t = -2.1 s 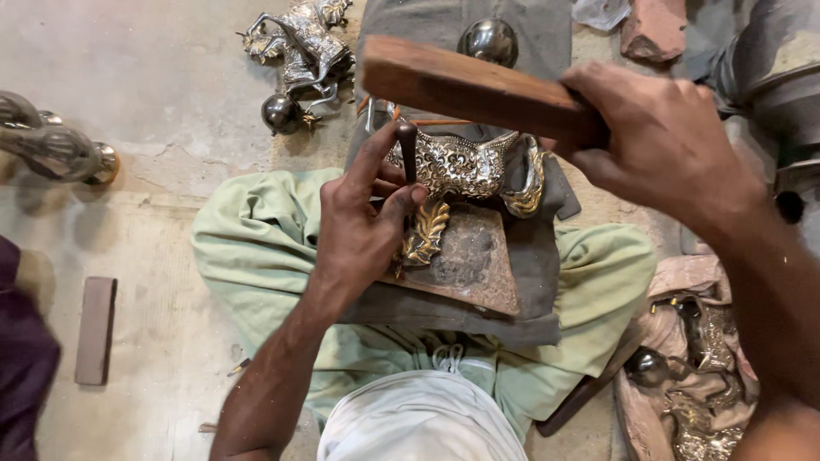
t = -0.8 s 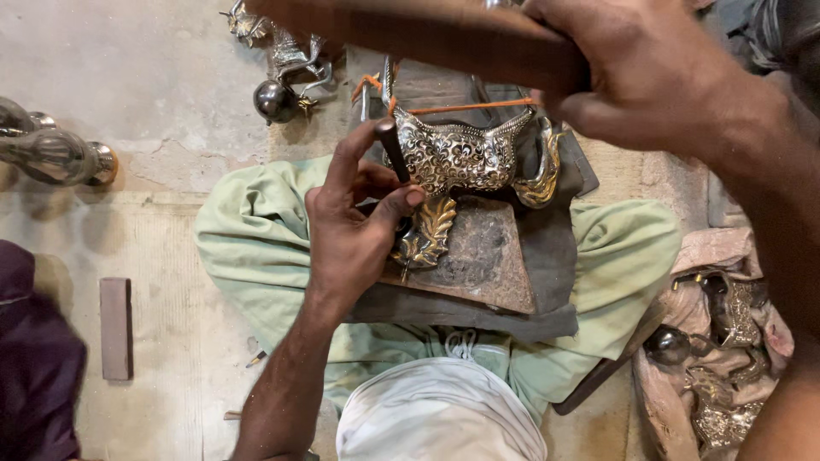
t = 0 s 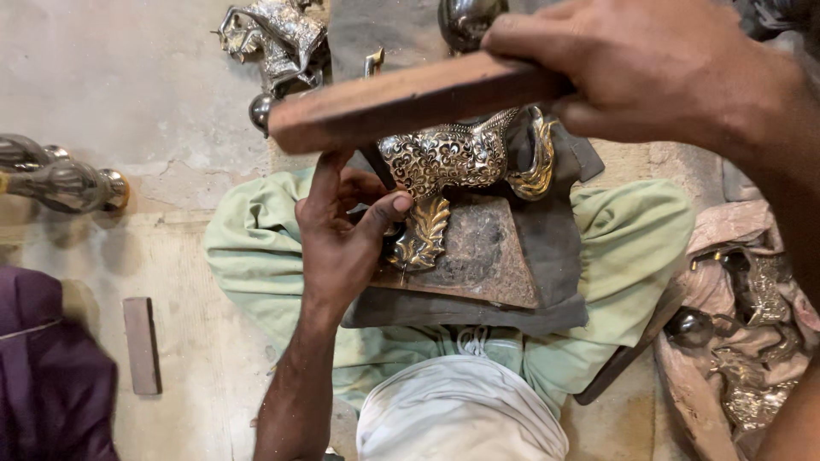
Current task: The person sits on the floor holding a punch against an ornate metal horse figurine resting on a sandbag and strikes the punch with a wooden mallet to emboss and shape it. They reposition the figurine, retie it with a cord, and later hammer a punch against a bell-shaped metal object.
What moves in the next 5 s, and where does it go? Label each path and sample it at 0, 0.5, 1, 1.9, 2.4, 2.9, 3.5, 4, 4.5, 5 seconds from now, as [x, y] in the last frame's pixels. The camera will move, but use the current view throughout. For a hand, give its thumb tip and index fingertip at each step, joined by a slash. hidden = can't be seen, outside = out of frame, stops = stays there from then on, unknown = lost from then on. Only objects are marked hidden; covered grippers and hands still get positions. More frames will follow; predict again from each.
flat wooden mallet bar: [468, 87] [461, 97] [466, 104] [477, 130] [603, 134] [592, 99] [601, 116] [598, 114] [620, 102] [628, 125]
dark metal punch: [381, 169] [379, 173] [385, 180] [396, 189] [478, 156] [478, 149] [471, 154] [476, 160] [479, 162] [479, 167]
left hand: [408, 198]/[364, 131] [409, 206]/[367, 140] [412, 215]/[376, 146] [413, 227]/[400, 158] [473, 190]/[486, 124] [467, 182]/[482, 113] [464, 184]/[475, 122] [467, 189]/[485, 127] [468, 193]/[488, 129] [464, 197]/[485, 140]
right hand: [549, 94]/[515, 47] [538, 115]/[490, 53] [551, 122]/[508, 61] [569, 164]/[529, 95] [595, 202]/[623, 151] [637, 138]/[633, 92] [646, 148]/[652, 104] [635, 152]/[644, 115] [629, 173]/[635, 135] [623, 190]/[638, 123]

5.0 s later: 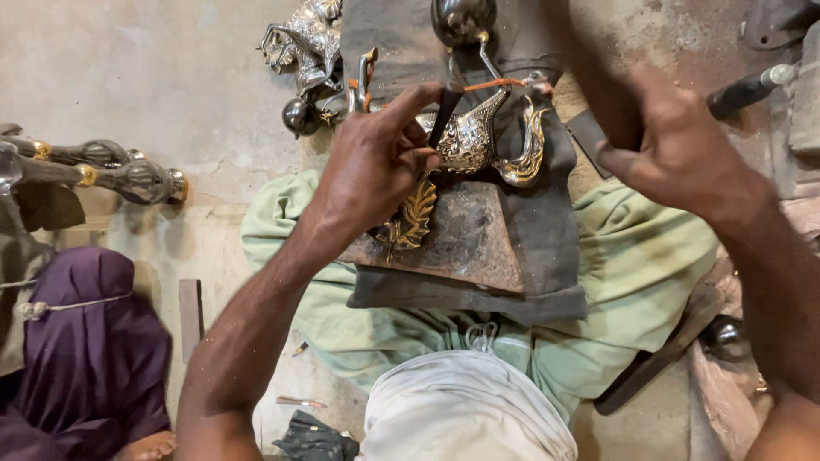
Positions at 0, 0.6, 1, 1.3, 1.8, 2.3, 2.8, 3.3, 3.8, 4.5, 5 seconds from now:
flat wooden mallet bar: [600, 79] [591, 82] [569, 106] [580, 78] [595, 60] [583, 55] [575, 60] [542, 75] [523, 61] [520, 68] [593, 60]
dark metal punch: [442, 119] [442, 118] [439, 117] [437, 117] [432, 117] [425, 118] [416, 121] [405, 121] [393, 125] [379, 127] [280, 121]
left hand: [431, 151]/[445, 92] [428, 147]/[444, 87] [428, 143]/[441, 83] [423, 146]/[441, 86] [420, 147]/[436, 88] [416, 151]/[428, 90] [420, 159]/[417, 90] [412, 161]/[405, 92] [404, 161]/[391, 90] [390, 164]/[369, 94] [313, 144]/[282, 99]
right hand: [599, 149]/[610, 77] [619, 150]/[621, 103] [600, 148]/[604, 104] [599, 151]/[607, 96] [598, 142]/[594, 79] [579, 126]/[583, 74] [597, 116]/[606, 46] [588, 108]/[571, 32] [588, 85]/[565, 34] [581, 97]/[557, 39] [492, 195]/[508, 171]

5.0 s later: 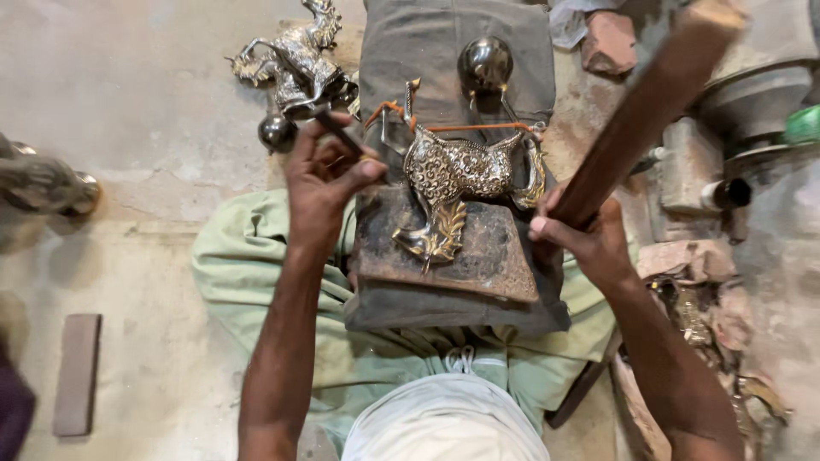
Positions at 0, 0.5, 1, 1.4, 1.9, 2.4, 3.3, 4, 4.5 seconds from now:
flat wooden mallet bar: [630, 128] [502, 128] [487, 21] [503, 61] [529, 57] [520, 51] [487, 87] [518, 55] [526, 101]
dark metal punch: [343, 137] [375, 160] [373, 153] [378, 158] [384, 149] [386, 148] [395, 160] [393, 153] [398, 159]
left hand: [376, 163]/[346, 117] [393, 183]/[376, 137] [392, 179]/[372, 140] [391, 178]/[375, 126] [397, 177]/[385, 122] [401, 178]/[389, 128] [404, 184]/[397, 134] [404, 181]/[394, 131] [408, 187]/[401, 141]
right hand: [535, 222]/[548, 204] [546, 152]/[529, 100] [545, 45]/outside [550, 76]/[513, 21] [557, 78]/[538, 27] [550, 69]/[544, 35] [516, 101]/[487, 56] [540, 108]/[523, 52] [552, 121]/[538, 74]

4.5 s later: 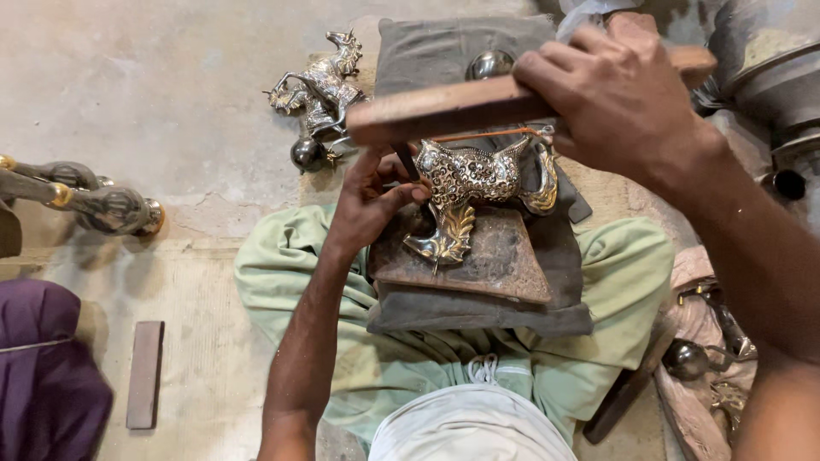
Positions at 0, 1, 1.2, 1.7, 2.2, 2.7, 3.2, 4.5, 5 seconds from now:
flat wooden mallet bar: [525, 97] [569, 60] [575, 58] [579, 56] [566, 63] [578, 90] [595, 92] [591, 104] [587, 104]
dark metal punch: [407, 163] [419, 158] [413, 166] [418, 161] [418, 158] [422, 166] [428, 164] [434, 165] [437, 166]
left hand: [418, 188]/[409, 146] [433, 191]/[423, 144] [429, 195]/[419, 150] [430, 192]/[423, 148] [434, 191]/[422, 144] [434, 194]/[427, 148] [437, 196]/[430, 146] [440, 191]/[433, 145] [443, 197]/[440, 147]
right hand: [553, 115]/[533, 70] [593, 98]/[579, 49] [596, 87]/[590, 37] [587, 94]/[588, 37] [601, 95]/[590, 57] [608, 101]/[590, 66] [613, 103]/[596, 66] [611, 101]/[596, 75] [621, 114]/[607, 88]

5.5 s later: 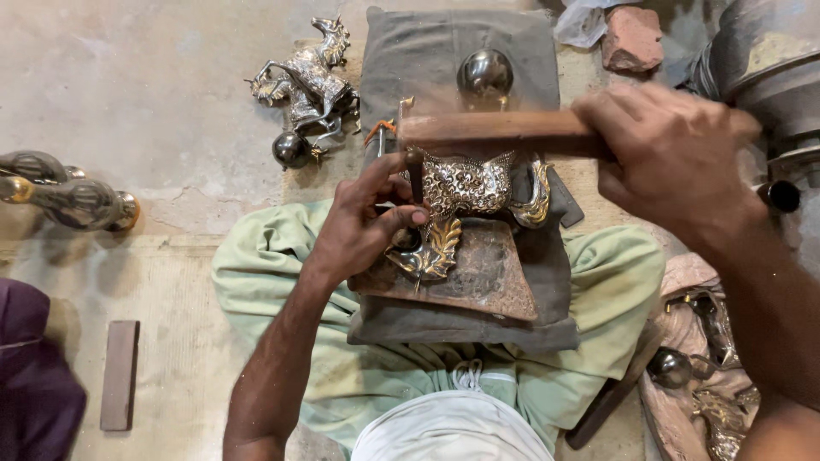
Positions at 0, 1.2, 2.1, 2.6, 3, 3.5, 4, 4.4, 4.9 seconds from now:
flat wooden mallet bar: [574, 133] [580, 155] [601, 106] [611, 129] [551, 159] [535, 132] [526, 134] [536, 121] [538, 148]
dark metal punch: [416, 179] [426, 194] [435, 190] [434, 190] [434, 190] [437, 181] stops
left hand: [423, 213]/[419, 158] [430, 220]/[434, 168] [436, 231]/[441, 174] [426, 221]/[439, 172] [429, 214]/[440, 167] [428, 205]/[441, 162] [431, 204]/[443, 151] stops
right hand: [598, 144]/[588, 113] [618, 169]/[607, 136] [594, 164]/[610, 115] [551, 218]/[553, 198] [595, 200]/[588, 148] [586, 177]/[578, 129] [585, 187]/[565, 132] [589, 187]/[577, 126] [597, 176]/[576, 125]

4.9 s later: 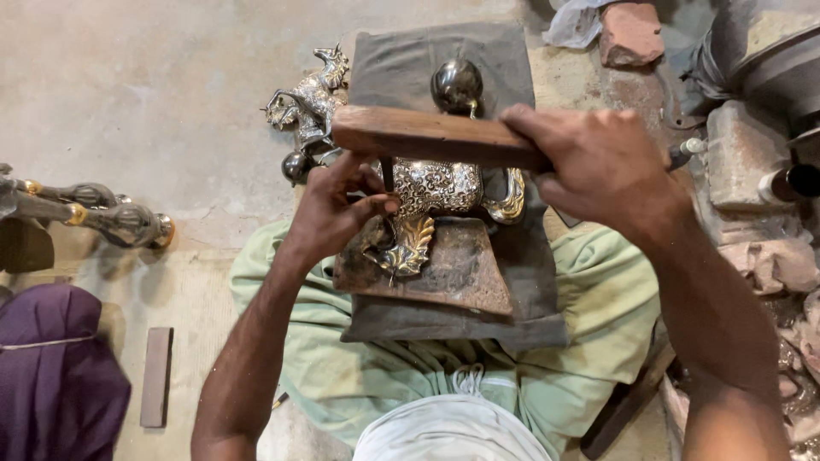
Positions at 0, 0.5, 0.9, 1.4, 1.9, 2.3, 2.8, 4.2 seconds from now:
flat wooden mallet bar: [480, 141] [482, 129] [478, 132] [441, 100] [399, 88] [346, 89] [316, 96] [417, 98]
dark metal punch: [388, 174] [387, 169] [382, 169] [371, 168] [357, 167] [353, 169] [346, 170] [272, 178]
left hand: [390, 197]/[390, 149] [392, 198]/[389, 149] [386, 197]/[385, 147] [378, 192]/[378, 152] [368, 197]/[366, 155] [367, 195]/[359, 152] [359, 192]/[348, 150] [290, 188]/[266, 167]
right hand: [541, 163]/[512, 116] [532, 159]/[512, 120] [547, 153]/[507, 100] [481, 137]/[476, 74] [499, 128]/[474, 73] [446, 107]/[413, 49] [416, 100]/[388, 66] [506, 137]/[482, 70]

